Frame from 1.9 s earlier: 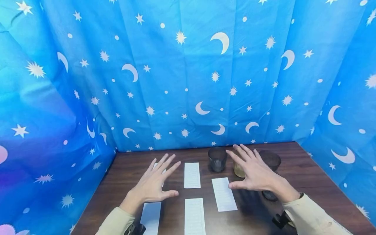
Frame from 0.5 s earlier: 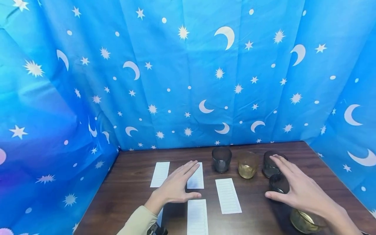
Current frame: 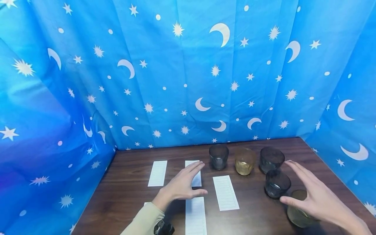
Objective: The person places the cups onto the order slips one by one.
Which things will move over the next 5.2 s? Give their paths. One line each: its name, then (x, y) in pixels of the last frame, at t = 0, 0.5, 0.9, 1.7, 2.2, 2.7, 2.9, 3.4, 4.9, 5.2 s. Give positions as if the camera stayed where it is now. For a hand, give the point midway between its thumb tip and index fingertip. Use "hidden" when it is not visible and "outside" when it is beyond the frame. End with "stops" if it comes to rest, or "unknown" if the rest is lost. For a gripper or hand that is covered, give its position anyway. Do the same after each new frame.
amber glass cup: (301, 210) (301, 210) (301, 210) (301, 210) (304, 207) (302, 205) (300, 203) (290, 198) (247, 175) (241, 173)
left hand: (208, 176) (213, 181) (217, 185) (220, 189) (222, 192) stops
right hand: (284, 177) (295, 183) (299, 190) (302, 195) (302, 198) (301, 199) (298, 197) (290, 195) (248, 175) (243, 172)

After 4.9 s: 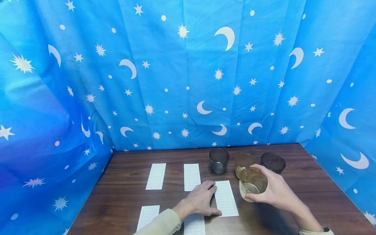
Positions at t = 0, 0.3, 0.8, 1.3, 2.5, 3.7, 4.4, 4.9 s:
amber glass cup: (253, 184) (247, 181) (239, 178) (235, 178) (228, 181) (226, 183) stops
right hand: (250, 181) (244, 178) (236, 175) (233, 175) (227, 177) stops

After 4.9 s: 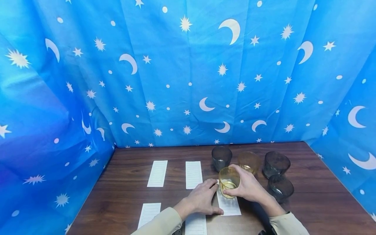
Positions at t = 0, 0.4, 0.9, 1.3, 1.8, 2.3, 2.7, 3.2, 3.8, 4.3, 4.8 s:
left hand: (224, 198) (224, 197) (216, 187) (207, 181) (198, 176) unknown
right hand: (229, 178) (229, 178) (229, 178) (229, 177) (229, 178) (229, 174) (230, 168) (228, 160) (224, 154) (221, 153) (220, 150)

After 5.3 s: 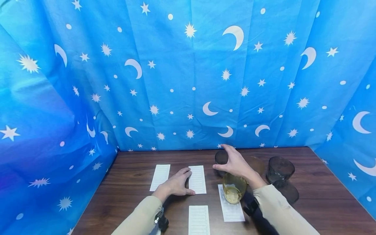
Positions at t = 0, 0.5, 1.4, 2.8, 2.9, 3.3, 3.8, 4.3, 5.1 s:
smoky gray glass cup: (224, 163) (224, 163) (224, 163) (217, 161) (216, 160) (209, 161) (203, 163) (198, 165) (196, 168)
right hand: (220, 155) (219, 153) (222, 154) (215, 154) (214, 154) (208, 155) (201, 157) (196, 159) (194, 162)

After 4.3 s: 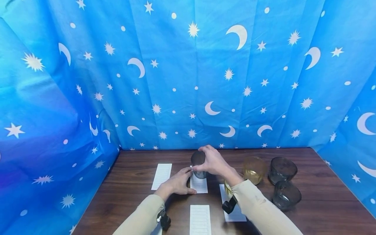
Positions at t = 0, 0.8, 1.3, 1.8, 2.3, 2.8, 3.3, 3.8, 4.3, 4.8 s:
smoky gray glass cup: (200, 164) (198, 168) (198, 170) (198, 171) stops
right hand: (198, 159) (196, 161) (195, 164) (196, 166) (195, 166) (195, 167) (194, 169) (194, 169) (194, 169) (196, 160)

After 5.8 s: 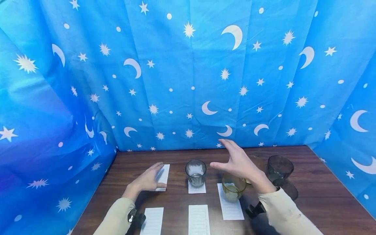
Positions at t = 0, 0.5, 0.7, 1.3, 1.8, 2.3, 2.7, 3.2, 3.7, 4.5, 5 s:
right hand: (217, 152) (235, 152) (244, 153) (262, 156) (271, 159) (279, 164) (281, 168) (282, 172) (279, 178) (280, 183) (277, 187)

